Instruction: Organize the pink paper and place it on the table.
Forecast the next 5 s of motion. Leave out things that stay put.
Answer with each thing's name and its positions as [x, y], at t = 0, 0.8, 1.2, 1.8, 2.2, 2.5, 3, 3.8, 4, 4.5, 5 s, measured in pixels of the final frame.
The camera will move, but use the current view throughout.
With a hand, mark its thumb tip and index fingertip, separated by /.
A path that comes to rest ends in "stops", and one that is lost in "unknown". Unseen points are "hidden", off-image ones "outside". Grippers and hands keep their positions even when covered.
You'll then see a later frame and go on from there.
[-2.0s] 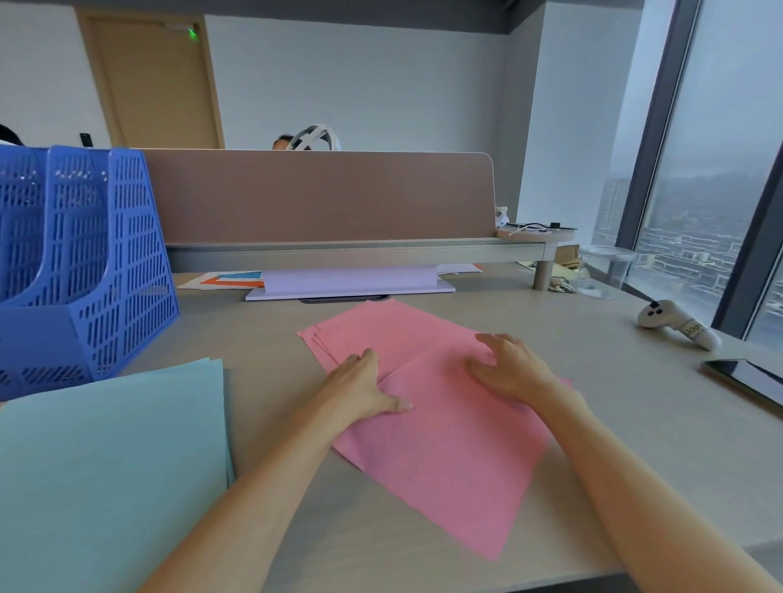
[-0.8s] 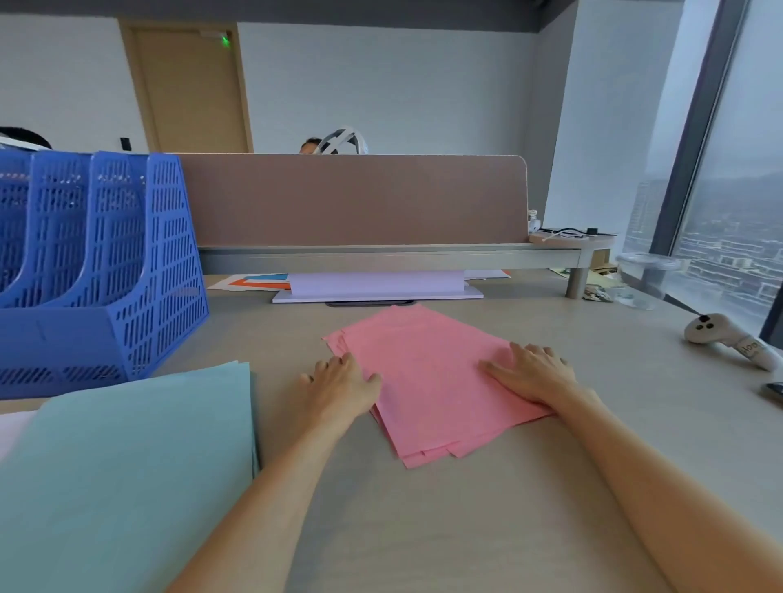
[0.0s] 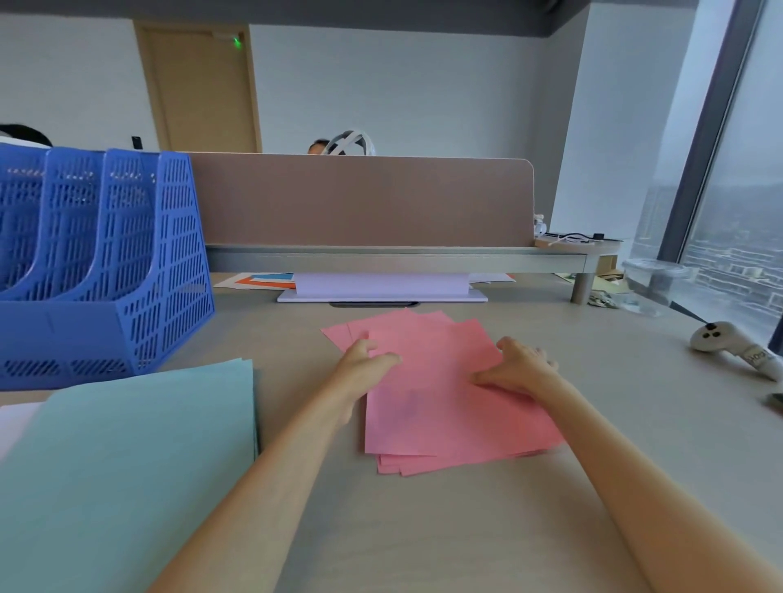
pink paper stack: [443, 391] [448, 396] [442, 411] [447, 328] [449, 261] [443, 311] [444, 308] [422, 317] [350, 296] outside outside
left hand: [399, 356]/[379, 341] [385, 359]/[388, 353] [387, 363]/[388, 362] [379, 294]/[374, 286] [369, 254]/[358, 255] [365, 279]/[358, 288] [357, 308]/[358, 296] [338, 352]/[338, 347] [249, 322]/[258, 307] outside outside
right hand: [471, 378]/[499, 358] [483, 349]/[494, 350] [496, 375]/[492, 369] [513, 284]/[510, 281] [534, 239]/[542, 235] [516, 298]/[520, 282] [505, 329]/[517, 298] [503, 364]/[494, 359] [448, 336]/[438, 333] [111, 438]/[66, 449] [17, 496]/[69, 440]

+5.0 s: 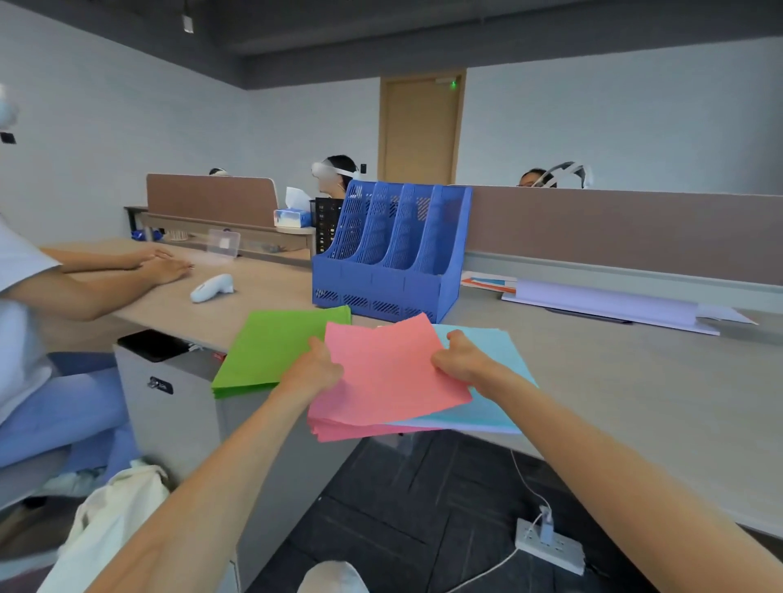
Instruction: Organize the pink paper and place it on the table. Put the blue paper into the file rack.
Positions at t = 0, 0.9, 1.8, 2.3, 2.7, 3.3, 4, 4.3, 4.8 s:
pink paper stack: [388, 370] [397, 378] [397, 377] [397, 378] [396, 381] [380, 382] [366, 382] [357, 372] [357, 372]
light blue paper stack: [487, 379] [491, 368] [493, 360] [493, 348] [536, 319] [532, 318] [497, 351] [500, 370] [531, 327]
white paper stack: [459, 427] [459, 427] [484, 427] [473, 420] [510, 389] [442, 352] [409, 374] [408, 382] [458, 377]
left hand: [333, 367]/[314, 349] [391, 369]/[398, 366] [391, 368]/[398, 364] [391, 369]/[397, 364] [387, 366]/[390, 365] [336, 354]/[321, 343] [349, 354]/[341, 341] [396, 359]/[405, 356] [440, 335]/[416, 325]
right hand: [440, 356]/[446, 341] [498, 357]/[499, 356] [498, 339]/[494, 349] [491, 345]/[486, 349] [569, 327]/[561, 324] [557, 322]/[549, 321] [520, 357]/[511, 358] [516, 357]/[519, 358] [539, 317]/[533, 308]

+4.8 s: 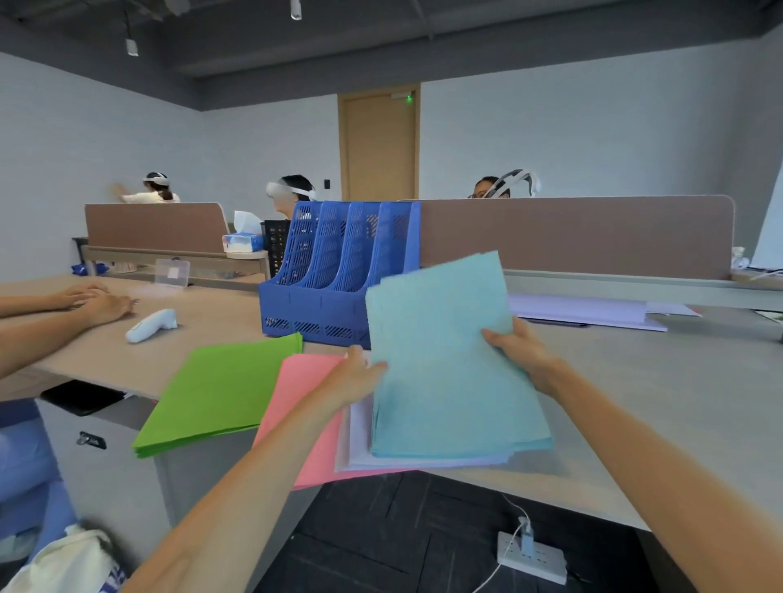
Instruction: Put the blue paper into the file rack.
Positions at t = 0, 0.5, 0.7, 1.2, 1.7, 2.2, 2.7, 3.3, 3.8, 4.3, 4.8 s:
light blue paper stack: [449, 364] [581, 267] [613, 324] [612, 336] [616, 323] [623, 312] [503, 282] [324, 266] [285, 245] [276, 235] [253, 206]
left hand: [387, 362]/[364, 351] [503, 271]/[499, 276] [549, 310]/[534, 305] [548, 291]/[550, 299] [555, 307]/[551, 303] [555, 307]/[562, 303] [440, 276]/[449, 284] [279, 262]/[290, 258] [263, 256]/[268, 259] [248, 235]/[253, 237] [224, 214]/[231, 226]
right hand: [485, 335]/[478, 326] [636, 268]/[643, 239] [670, 319]/[665, 303] [684, 317]/[686, 326] [648, 343]/[641, 333] [660, 342]/[653, 356] [550, 303]/[547, 287] [361, 273]/[358, 259] [325, 254]/[319, 243] [312, 239]/[306, 232] [329, 240]/[326, 228]

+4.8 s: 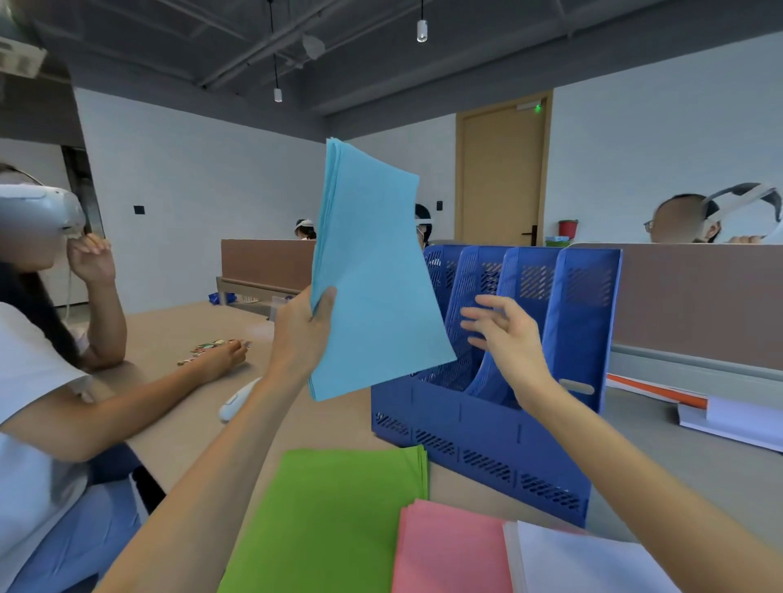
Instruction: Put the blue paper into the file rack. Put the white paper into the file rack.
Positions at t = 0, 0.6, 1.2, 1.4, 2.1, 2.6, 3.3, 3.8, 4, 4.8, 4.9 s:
light blue paper stack: [373, 275] [386, 285] [402, 293] [406, 310] [433, 298] [429, 305] [429, 336] stops
white paper stack: [587, 562] [587, 562] [587, 562] [587, 562] [587, 562] [587, 562] [587, 562] [587, 562] [587, 562] outside outside
left hand: [331, 285]/[340, 302] [354, 284]/[357, 289] [370, 294]/[370, 303] [375, 294]/[374, 309] [424, 329]/[420, 336] [429, 351]/[423, 346] [415, 347]/[399, 319] [465, 423]/[456, 396] [523, 529]/[506, 502] outside outside
right hand: [482, 322]/[477, 302] [479, 357]/[464, 342] [473, 364]/[454, 353] [477, 363]/[455, 353] [479, 362]/[458, 356] [479, 362]/[458, 356] [485, 364]/[465, 354] [554, 434]/[535, 425] [642, 533]/[629, 529] outside outside

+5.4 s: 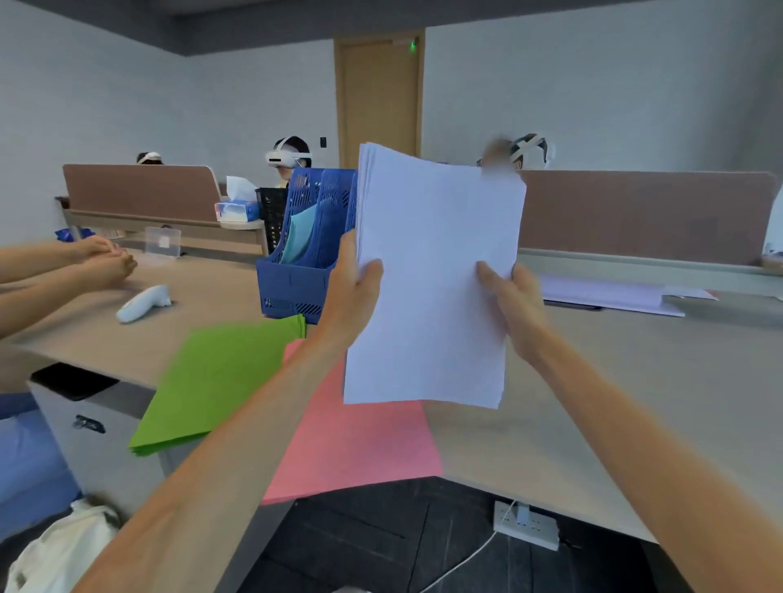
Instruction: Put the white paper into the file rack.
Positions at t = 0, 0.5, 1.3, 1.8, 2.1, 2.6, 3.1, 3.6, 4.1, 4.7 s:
white paper stack: [431, 279] [414, 296] [413, 298] [402, 262] [372, 246] [327, 164] [322, 192] [301, 177] [300, 184] [340, 190]
left hand: [374, 265]/[379, 234] [362, 247]/[356, 241] [353, 218]/[336, 215] [344, 254]/[338, 266] [333, 224]/[336, 228] [289, 148]/[293, 157] [294, 186]/[298, 189] [271, 167]/[278, 187] [276, 170]/[279, 189] [328, 182]/[322, 196]
right hand: [478, 266]/[476, 268] [464, 270]/[470, 269] [471, 264]/[470, 259] [458, 261]/[467, 271] [419, 235]/[426, 241] [376, 165]/[369, 167] [358, 198]/[357, 194] [330, 182]/[329, 187] [324, 210]/[323, 211] [364, 217]/[358, 214]

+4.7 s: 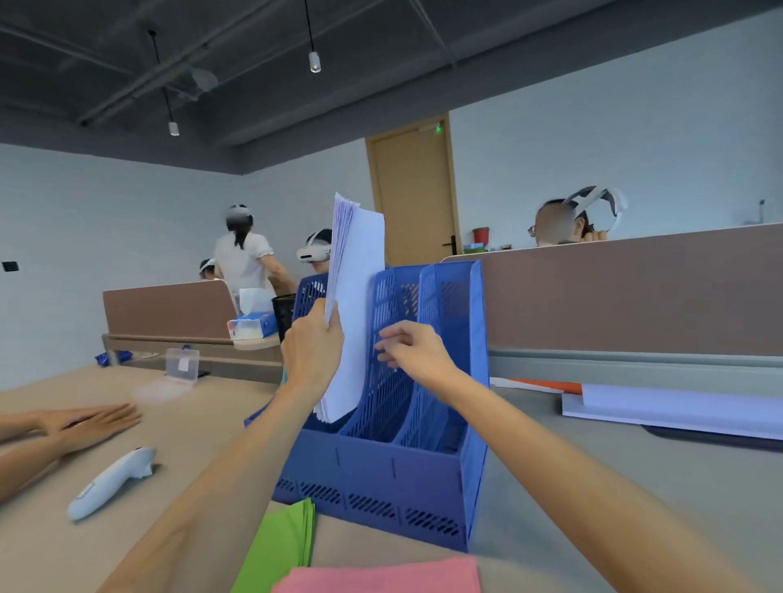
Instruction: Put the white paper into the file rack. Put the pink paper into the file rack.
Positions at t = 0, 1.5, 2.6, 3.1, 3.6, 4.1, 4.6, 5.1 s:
pink paper stack: [385, 578] [385, 578] outside outside [424, 481] [510, 464] [507, 517] [438, 363]
white paper stack: [351, 308] [324, 373] stops
left hand: [332, 301]/[327, 319] [312, 388]/[294, 347] outside outside outside/[271, 520] outside/[378, 540] [384, 579]/[381, 569] [372, 391]/[371, 379]
right hand: [390, 342]/[381, 338] [413, 370]/[392, 370] outside outside outside/[493, 576] outside outside [508, 387]/[514, 394]

